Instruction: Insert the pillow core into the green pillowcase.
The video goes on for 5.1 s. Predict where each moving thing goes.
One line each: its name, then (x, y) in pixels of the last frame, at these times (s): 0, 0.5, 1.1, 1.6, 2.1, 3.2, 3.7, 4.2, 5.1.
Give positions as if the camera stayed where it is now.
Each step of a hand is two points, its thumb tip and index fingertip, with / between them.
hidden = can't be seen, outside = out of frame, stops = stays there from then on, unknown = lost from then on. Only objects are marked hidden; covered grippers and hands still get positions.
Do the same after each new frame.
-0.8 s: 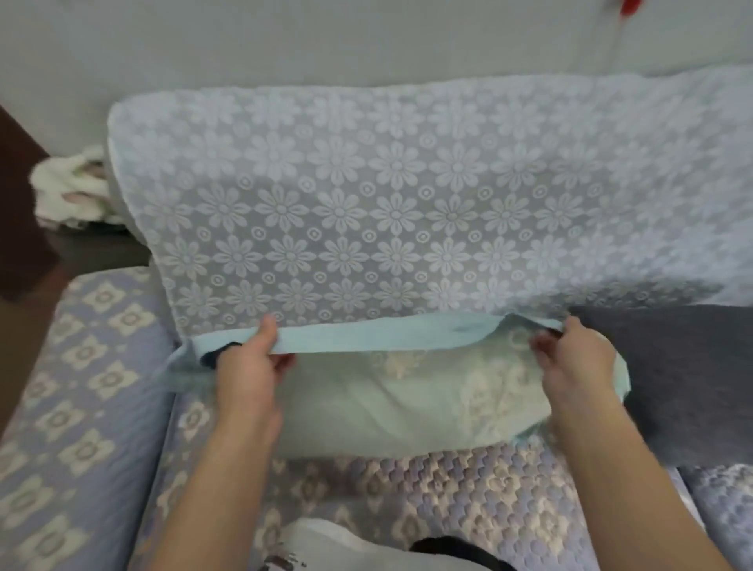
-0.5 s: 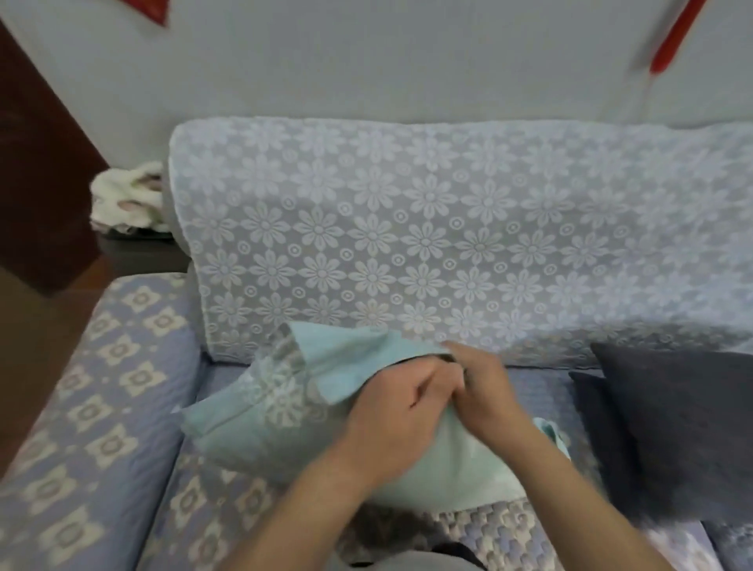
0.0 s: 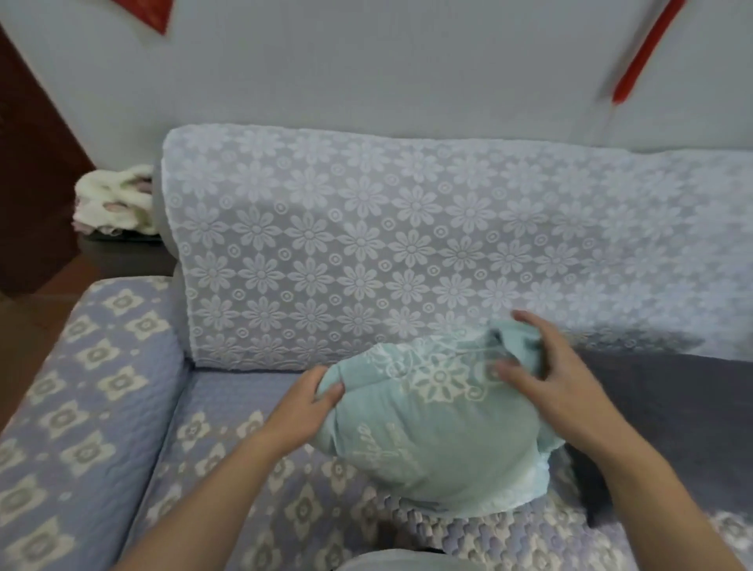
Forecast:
mint green pillow in pillowcase: (438, 426) (430, 358) (438, 433) (438, 459) (419, 461) (425, 525) stops
dark gray cushion: (688, 430) (688, 430) (688, 430) (688, 430) (688, 430) (688, 430) outside (665, 357) (361, 377)
left hand: (341, 384)/(340, 384) (328, 230)/(302, 254) (484, 402)/(480, 372) (385, 443)/(373, 421) (370, 409)/(359, 396) (354, 486)/(329, 486) (605, 466)/(601, 467) (561, 385)/(544, 367) (218, 428)/(221, 431)
right hand: (500, 361)/(502, 326) (609, 234)/(596, 267) (634, 508)/(639, 509) (407, 419)/(404, 402) (484, 409)/(497, 397) (585, 522)/(583, 530) (729, 415)/(707, 431) (719, 383)/(745, 366) (457, 367)/(456, 364)

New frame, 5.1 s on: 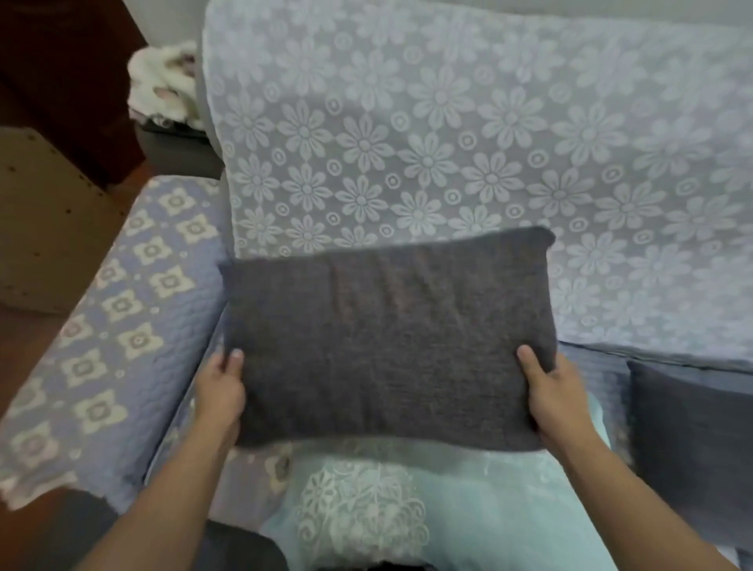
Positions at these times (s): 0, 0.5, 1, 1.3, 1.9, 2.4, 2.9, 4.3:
mint green pillow in pillowcase: (441, 506) (441, 506) (441, 506) (441, 506) (441, 506) (441, 506) (441, 506) outside
dark gray cushion: (388, 344) (328, 290) (307, 315) stops
dark gray cushion: (697, 453) (697, 453) (697, 453) (645, 466) (618, 364) (521, 345) (536, 339) (736, 389)
left hand: (238, 351)/(243, 353) (349, 332)/(326, 310) (635, 462)/(627, 464) (730, 450)/(678, 446) (699, 372)/(656, 352) (499, 374)/(476, 334) (460, 375)/(442, 363) outside
right hand: (521, 343)/(521, 337) (466, 361)/(472, 347) outside outside outside (721, 415)/(714, 423) (639, 402)/(642, 397) outside

